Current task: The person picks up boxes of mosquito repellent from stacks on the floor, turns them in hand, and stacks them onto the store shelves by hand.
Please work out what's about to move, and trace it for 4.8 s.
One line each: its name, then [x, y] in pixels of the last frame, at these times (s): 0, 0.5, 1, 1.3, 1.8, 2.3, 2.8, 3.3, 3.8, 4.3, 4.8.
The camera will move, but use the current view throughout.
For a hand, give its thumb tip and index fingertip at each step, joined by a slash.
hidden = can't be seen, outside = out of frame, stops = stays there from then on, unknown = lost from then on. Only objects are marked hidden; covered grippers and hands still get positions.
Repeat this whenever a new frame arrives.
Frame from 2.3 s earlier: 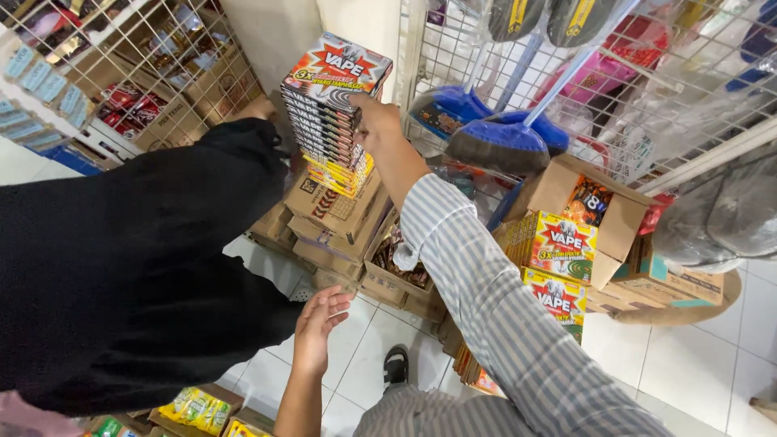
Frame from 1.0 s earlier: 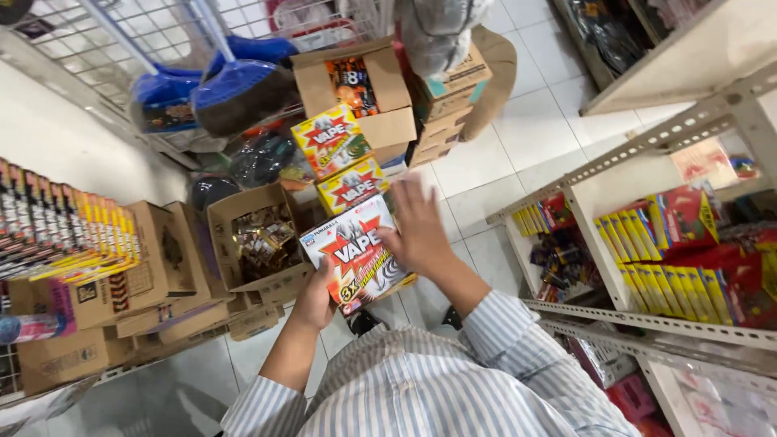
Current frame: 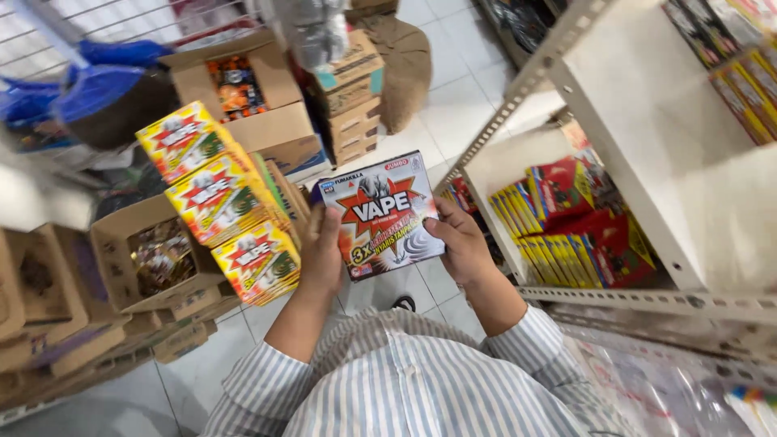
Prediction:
silver and black VAPE mosquito coil box: [380, 215] [477, 208] [568, 206] [607, 167] [609, 101] [633, 111] [716, 8] outside outside outside outside
left hand: [330, 211]/[342, 200] [450, 199]/[444, 173] [530, 185]/[531, 173] [572, 141]/[579, 133] [637, 85]/[682, 104] [619, 76]/[622, 78] outside [671, 7]/outside outside outside outside
right hand: [429, 224]/[416, 203] [533, 230]/[510, 200] [648, 239]/[579, 190] [654, 230]/[634, 181] [516, 154]/[569, 92] [612, 135]/[683, 126] [721, 54]/[721, 54] [718, 39]/[707, 42] [723, 44]/[703, 45] [734, 36]/[703, 44] [743, 25]/[691, 42]

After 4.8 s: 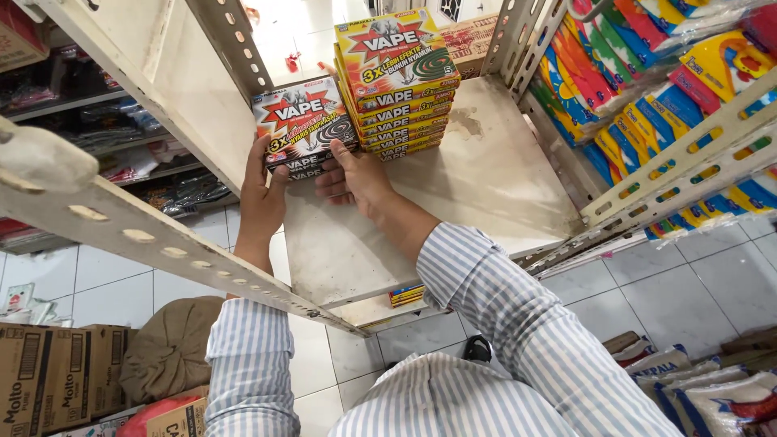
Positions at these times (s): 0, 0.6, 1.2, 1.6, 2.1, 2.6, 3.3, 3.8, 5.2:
left hand: [286, 167]/[269, 137] [284, 199]/[253, 161] [315, 422]/[280, 407] outside outside unknown
right hand: [334, 140]/[327, 167] [359, 197]/[341, 201] [450, 305]/[426, 309] outside outside outside outside unknown

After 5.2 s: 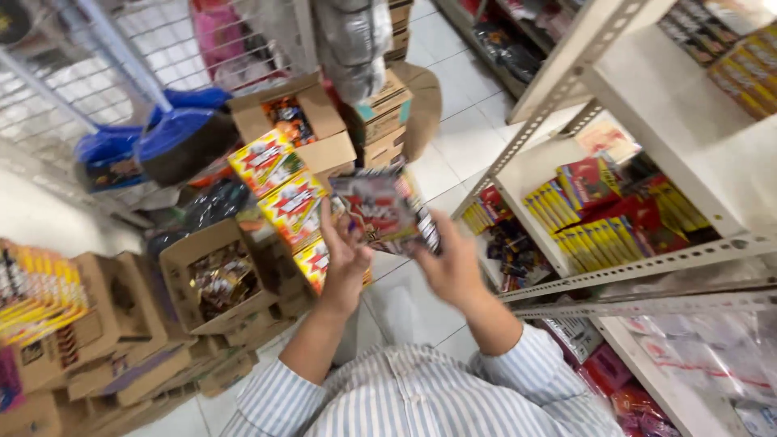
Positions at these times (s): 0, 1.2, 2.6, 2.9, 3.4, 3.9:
silver and black VAPE mosquito coil box: [379, 211] [514, 184] outside outside outside outside
left hand: [362, 249]/[326, 198] [503, 177]/[531, 178] [559, 16]/[572, 17] [625, 8]/outside [686, 13]/[700, 2] outside
right hand: [410, 251]/[417, 218] [554, 206]/[589, 161] [724, 44]/[715, 45] [731, 38]/[719, 44] [726, 52]/[723, 56] [714, 45]/[702, 51]

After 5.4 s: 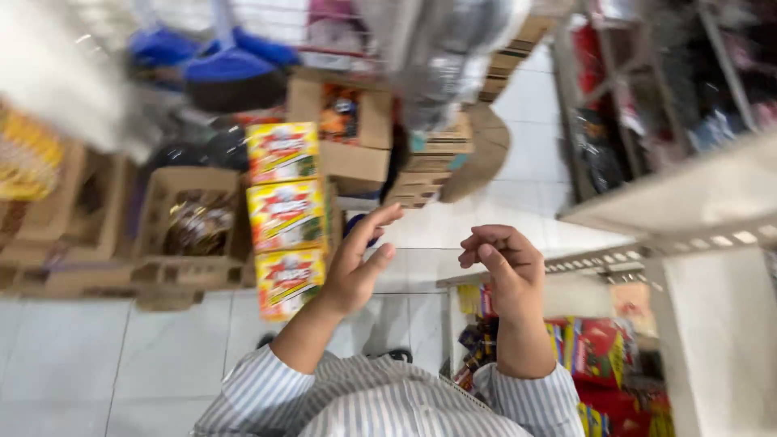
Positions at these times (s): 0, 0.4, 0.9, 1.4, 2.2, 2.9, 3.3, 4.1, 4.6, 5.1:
silver and black VAPE mosquito coil box: hidden outside outside outside outside [208, 348] outside outside outside outside
left hand: [391, 253]/[394, 214] [65, 256]/[76, 214] outside outside [57, 277]/[66, 236] [233, 299]/[257, 270] [383, 358]/[423, 350] outside [569, 361]/[572, 342] [689, 171]/[700, 165]
right hand: [484, 251]/[476, 237] [167, 206]/[159, 193] outside outside outside [294, 346]/[340, 285] outside/[336, 436] outside outside outside

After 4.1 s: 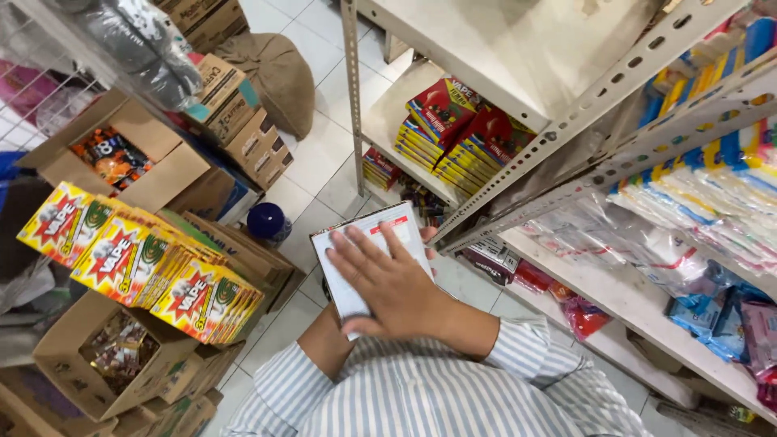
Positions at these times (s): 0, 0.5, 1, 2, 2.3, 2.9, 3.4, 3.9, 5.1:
silver and black VAPE mosquito coil box: [371, 265] [391, 135] outside outside outside outside hidden hidden hidden
left hand: [350, 245]/[404, 217] [353, 132]/[362, 121] outside outside outside outside [290, 127]/[301, 116] [161, 289]/[168, 265] outside
right hand: [346, 332]/[337, 252] [398, 222]/[435, 137] outside outside outside outside [388, 107]/[379, 105] [244, 223]/[234, 215] outside

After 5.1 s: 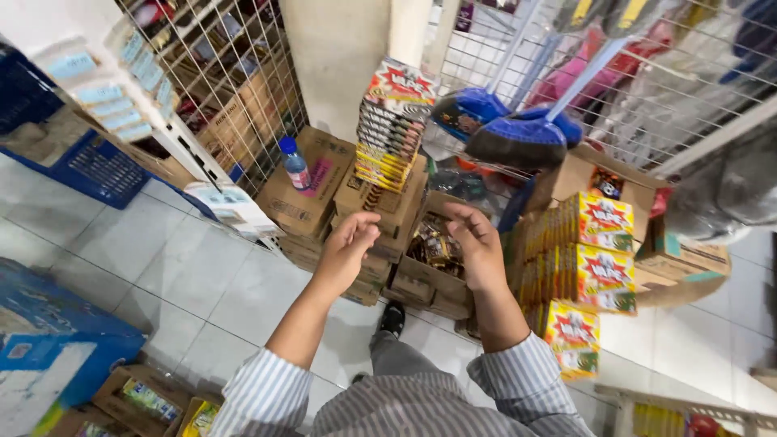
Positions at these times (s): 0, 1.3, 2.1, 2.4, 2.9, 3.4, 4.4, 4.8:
silver and black VAPE mosquito coil box: [402, 86] [407, 104] [543, 277] [633, 403] outside outside outside outside
left hand: [374, 232]/[379, 223] [378, 112]/[389, 96] [506, 260]/[525, 243] [593, 365]/[605, 354] outside outside outside outside
right hand: [453, 225]/[449, 208] [435, 137]/[460, 108] [487, 276]/[567, 273] outside outside outside outside outside

